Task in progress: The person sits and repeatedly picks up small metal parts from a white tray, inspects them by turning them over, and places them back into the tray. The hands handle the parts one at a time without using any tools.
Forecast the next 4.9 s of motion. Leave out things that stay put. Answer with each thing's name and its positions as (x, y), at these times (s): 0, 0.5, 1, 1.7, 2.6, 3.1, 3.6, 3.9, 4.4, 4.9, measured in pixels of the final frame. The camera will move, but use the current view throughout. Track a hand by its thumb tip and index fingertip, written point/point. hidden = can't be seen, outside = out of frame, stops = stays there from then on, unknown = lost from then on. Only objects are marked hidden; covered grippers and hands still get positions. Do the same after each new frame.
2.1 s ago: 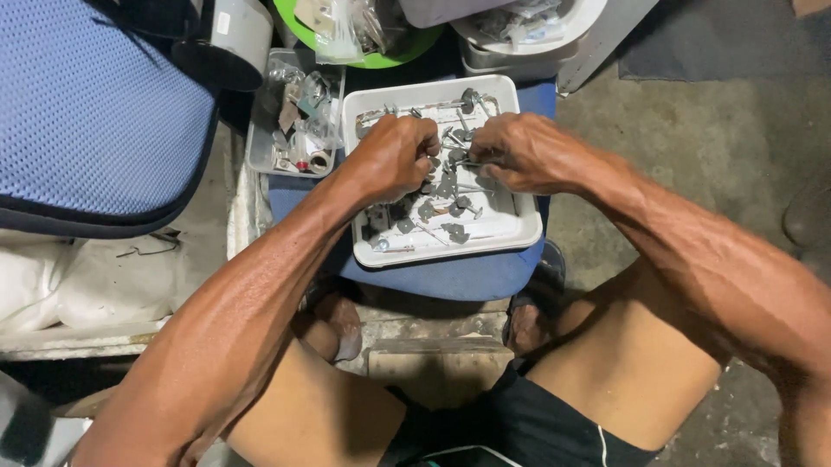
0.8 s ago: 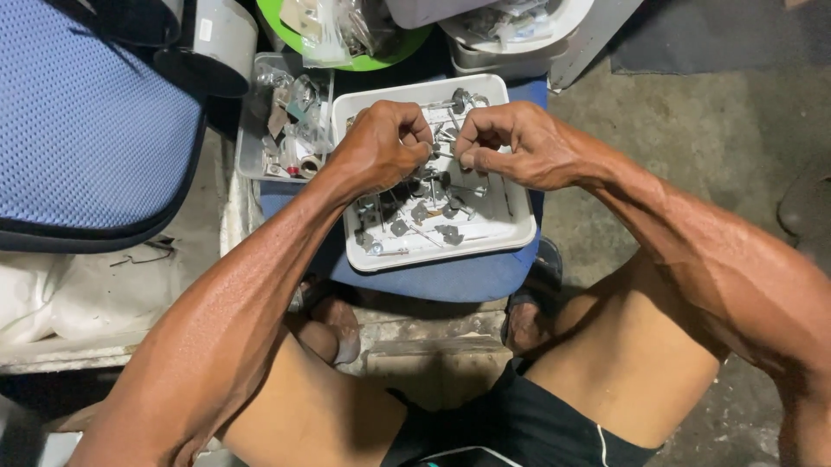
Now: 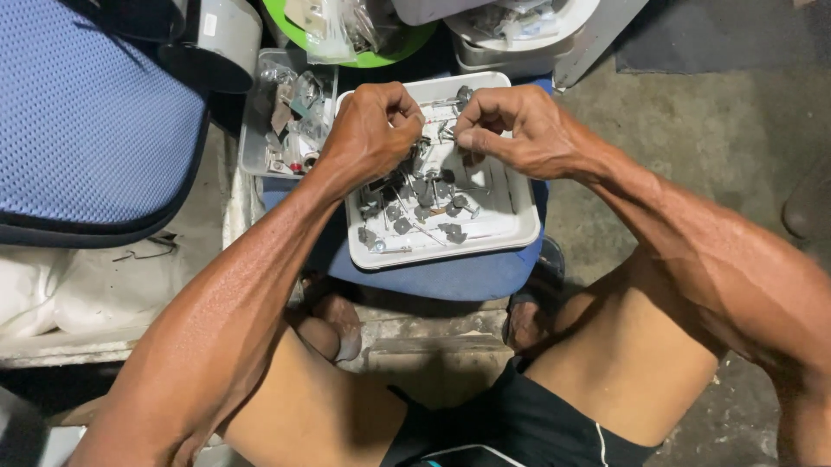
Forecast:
metal roofing nail: hidden hidden hidden (466, 123) (445, 135) (430, 134) hidden hidden hidden hidden
metal roofing nail: hidden hidden hidden hidden hidden hidden hidden (430, 167) (438, 136) (445, 142)
left hand: (412, 122)/(416, 127) (406, 142)/(407, 152) (398, 143)/(393, 158) (416, 184)/(414, 196) (425, 134)/(425, 135) (428, 130)/(429, 131) (373, 146)/(379, 157) (400, 152)/(395, 164) (422, 137)/(412, 149) (435, 143)/(425, 161)
right hand: (459, 139)/(461, 144) (476, 147)/(470, 144) (439, 165)/(435, 160) (467, 132)/(464, 134) (448, 132)/(451, 140) (438, 138)/(411, 99) (433, 190)/(428, 170) (430, 171)/(443, 161) (443, 138)/(454, 130) (440, 151)/(451, 145)

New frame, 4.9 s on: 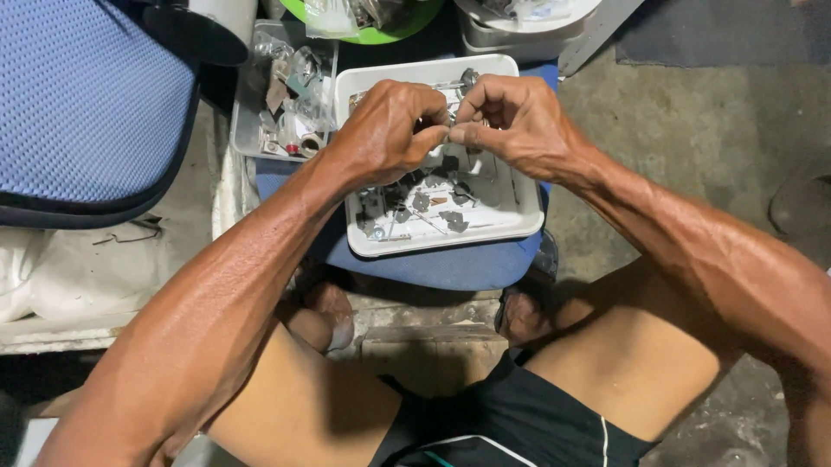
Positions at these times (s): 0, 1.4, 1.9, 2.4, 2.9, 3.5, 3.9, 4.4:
metal roofing nail: hidden hidden (445, 135) (457, 109) (464, 135) (457, 127) hidden hidden
left hand: (442, 126)/(431, 144) (400, 147)/(398, 165) (431, 127)/(426, 124) (420, 173)/(423, 175) (430, 139)/(429, 140) (450, 129)/(448, 125) (360, 122)/(384, 130) (411, 145)/(411, 150)
right hand: (449, 134)/(461, 128) (479, 171)/(471, 158) (448, 148)/(439, 130) (460, 113)/(464, 111) (467, 149)/(460, 133) (457, 142)/(458, 122) (472, 113)/(478, 98) (448, 146)/(442, 121)

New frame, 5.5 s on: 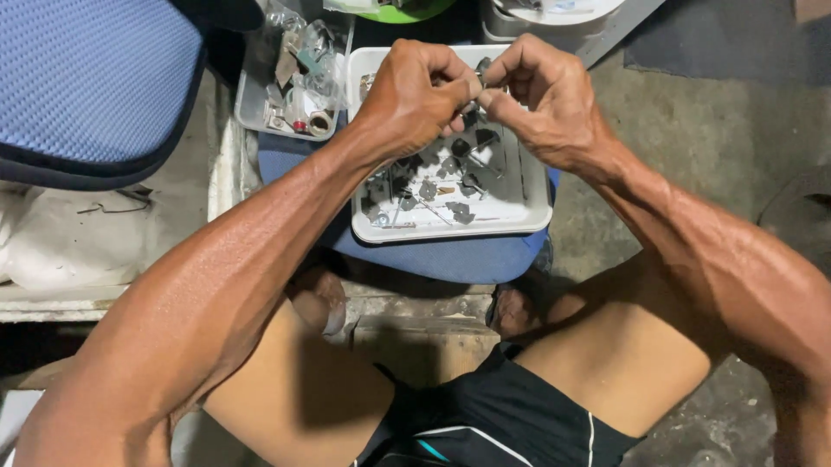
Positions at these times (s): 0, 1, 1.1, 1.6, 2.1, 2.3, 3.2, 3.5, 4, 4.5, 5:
metal roofing nail: hidden hidden hidden (498, 153) (483, 155) (477, 155) (478, 122) hidden hidden hidden hidden
gray washer: hidden hidden hidden hidden (464, 144) (460, 145) (471, 122) hidden hidden hidden hidden
left hand: (478, 83)/(476, 93) (442, 137)/(445, 119) (424, 137)/(422, 139) (441, 173)/(444, 168) (455, 146)/(458, 145) (456, 147)/(456, 146) (481, 116)/(462, 128) (442, 155)/(440, 156) (445, 134)/(448, 139) (463, 117)/(462, 113) (454, 119)/(454, 117)
right hand: (483, 94)/(492, 86) (473, 207)/(478, 189) (481, 196)/(492, 196) (511, 153)/(509, 159) (500, 166)/(494, 165) (495, 166)/(485, 163) (486, 113)/(492, 100) (478, 174)/(478, 157) (505, 142)/(503, 134) (505, 141)/(507, 136) (494, 143)/(493, 139)

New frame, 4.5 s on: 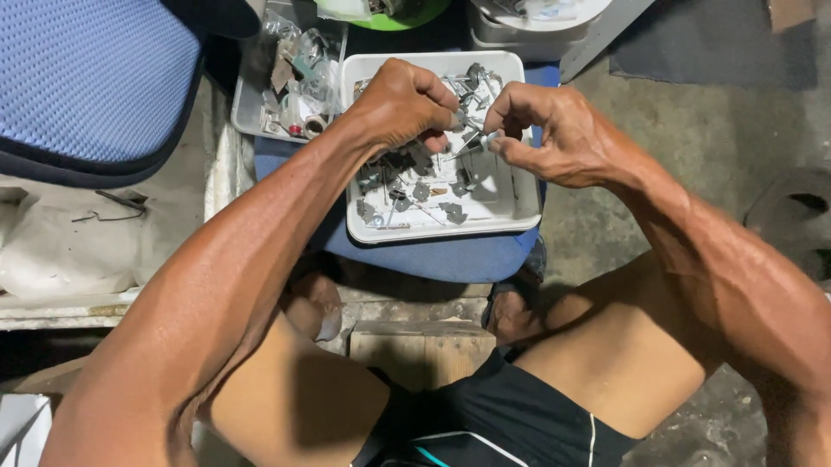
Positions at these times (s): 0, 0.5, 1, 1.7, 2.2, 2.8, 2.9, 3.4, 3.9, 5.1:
metal roofing nail: hidden hidden hidden hidden (499, 160) (475, 145) (473, 147) (469, 144) hidden hidden
left hand: (455, 119)/(453, 116) (446, 122)/(446, 120) (454, 121)/(455, 120) (410, 134)/(422, 145) (457, 181)/(462, 178) (447, 130)/(447, 131) (449, 131)/(447, 134) (452, 131)/(449, 135) (450, 144)/(455, 155) (451, 189)/(459, 183)
right hand: (495, 142)/(497, 137) (485, 144)/(484, 139) (481, 136)/(475, 128) (480, 195)/(474, 181) (506, 163)/(503, 157) (506, 159)/(491, 152) (501, 156)/(488, 154) (489, 154)/(476, 150) (484, 113)/(477, 92) (506, 131)/(507, 130)

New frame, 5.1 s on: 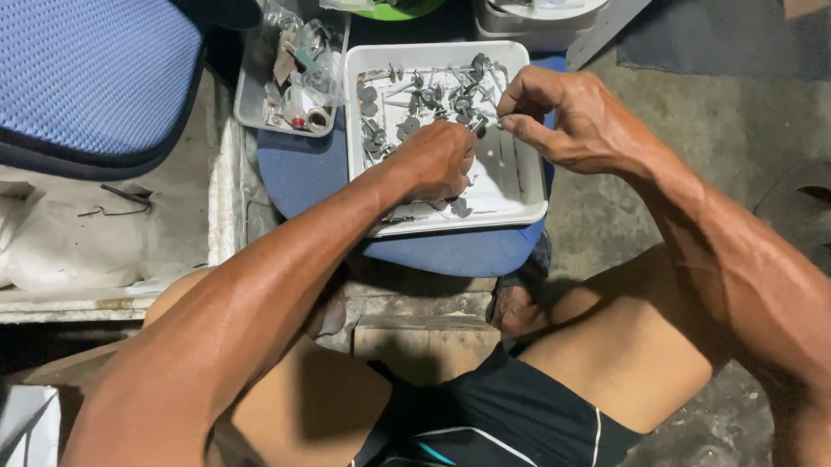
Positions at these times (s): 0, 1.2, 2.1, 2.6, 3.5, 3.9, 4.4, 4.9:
metal roofing nail: (491, 122) (511, 114) (504, 107) (465, 95) hidden hidden hidden hidden
metal roofing nail: hidden hidden hidden hidden hidden (454, 109) (464, 95) (469, 80)
left hand: (454, 182)/(462, 175) (472, 104)/(483, 116) (473, 94)/(490, 102) (453, 80)/(456, 85) (389, 135)/(401, 134) (438, 105)/(433, 102) (448, 97)/(446, 92) (450, 70)/(450, 72)
right hand: (509, 121)/(510, 120) (530, 118)/(515, 118) (517, 110)/(520, 94) (470, 88)/(460, 48) (485, 128)/(485, 128) (468, 114)/(470, 125) (474, 104)/(469, 114) (473, 89)/(465, 44)

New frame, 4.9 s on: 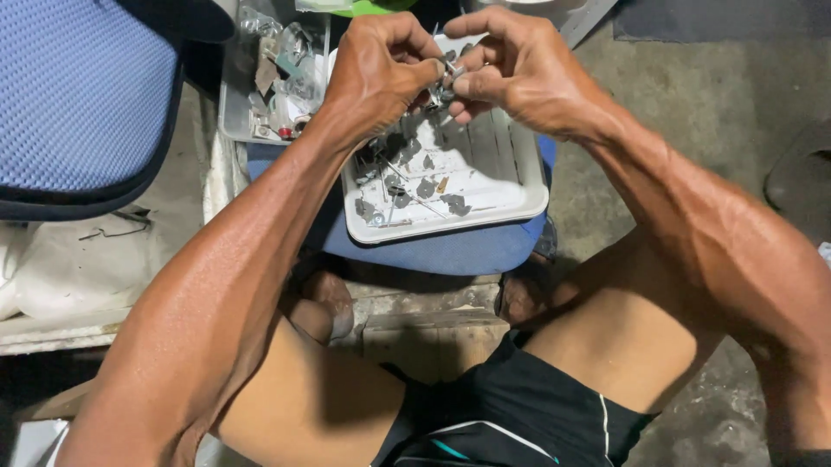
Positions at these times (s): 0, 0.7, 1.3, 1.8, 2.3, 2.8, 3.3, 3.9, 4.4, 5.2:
left hand: (434, 66)/(434, 68) (416, 83)/(432, 77) (373, 68)/(379, 79) (340, 106)/(359, 112) (365, 80)/(388, 92) (379, 132)/(371, 130) (376, 142)/(380, 138) (407, 132)/(407, 128) (446, 98)/(439, 103) (392, 129)/(394, 135)
right hand: (459, 84)/(447, 37) (458, 128)/(442, 72) (518, 84)/(492, 69) (479, 103)/(482, 99) (481, 98)/(490, 101) (473, 120)/(454, 105) (424, 163)/(427, 170) (443, 124)/(449, 131) (459, 92)/(460, 89) (453, 212)/(448, 219)

